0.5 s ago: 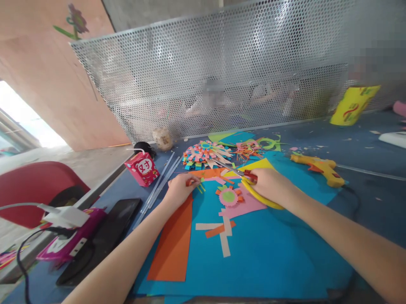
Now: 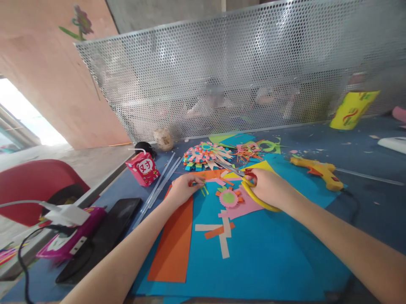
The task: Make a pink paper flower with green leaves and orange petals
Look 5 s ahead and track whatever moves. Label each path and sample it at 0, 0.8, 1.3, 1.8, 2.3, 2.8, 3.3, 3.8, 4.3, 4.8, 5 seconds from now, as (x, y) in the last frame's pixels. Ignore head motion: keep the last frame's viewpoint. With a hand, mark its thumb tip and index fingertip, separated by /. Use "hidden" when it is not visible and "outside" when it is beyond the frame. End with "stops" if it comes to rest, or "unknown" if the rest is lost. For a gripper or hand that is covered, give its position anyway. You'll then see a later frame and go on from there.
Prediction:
small green paper cutout: (204, 188) (202, 188) (201, 187) (208, 186) (215, 188) (214, 191) (215, 191) (216, 192) stops
left hand: (203, 184)/(203, 186) (201, 183)/(203, 183) (200, 181)/(200, 174) (209, 181)/(204, 176) (210, 180)/(205, 179) (210, 183)/(207, 182) (212, 187)/(209, 183) (213, 190)/(212, 184) stops
right hand: (244, 183)/(245, 176) (248, 186)/(253, 183) (249, 179)/(250, 183) (213, 186)/(214, 191) (219, 189)/(221, 189) (218, 193)/(223, 194) (218, 195)/(223, 196) (216, 198)/(221, 197) (216, 201)/(223, 199) (217, 197)/(225, 197) (218, 198)/(225, 199)

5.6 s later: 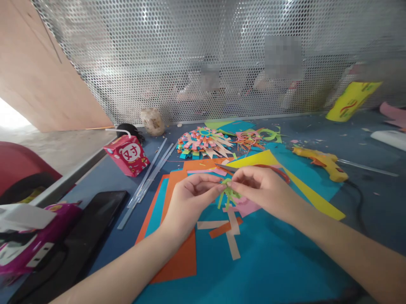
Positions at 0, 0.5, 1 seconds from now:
right hand: (226, 183)/(232, 189) (223, 191)/(227, 194) (226, 182)/(232, 191)

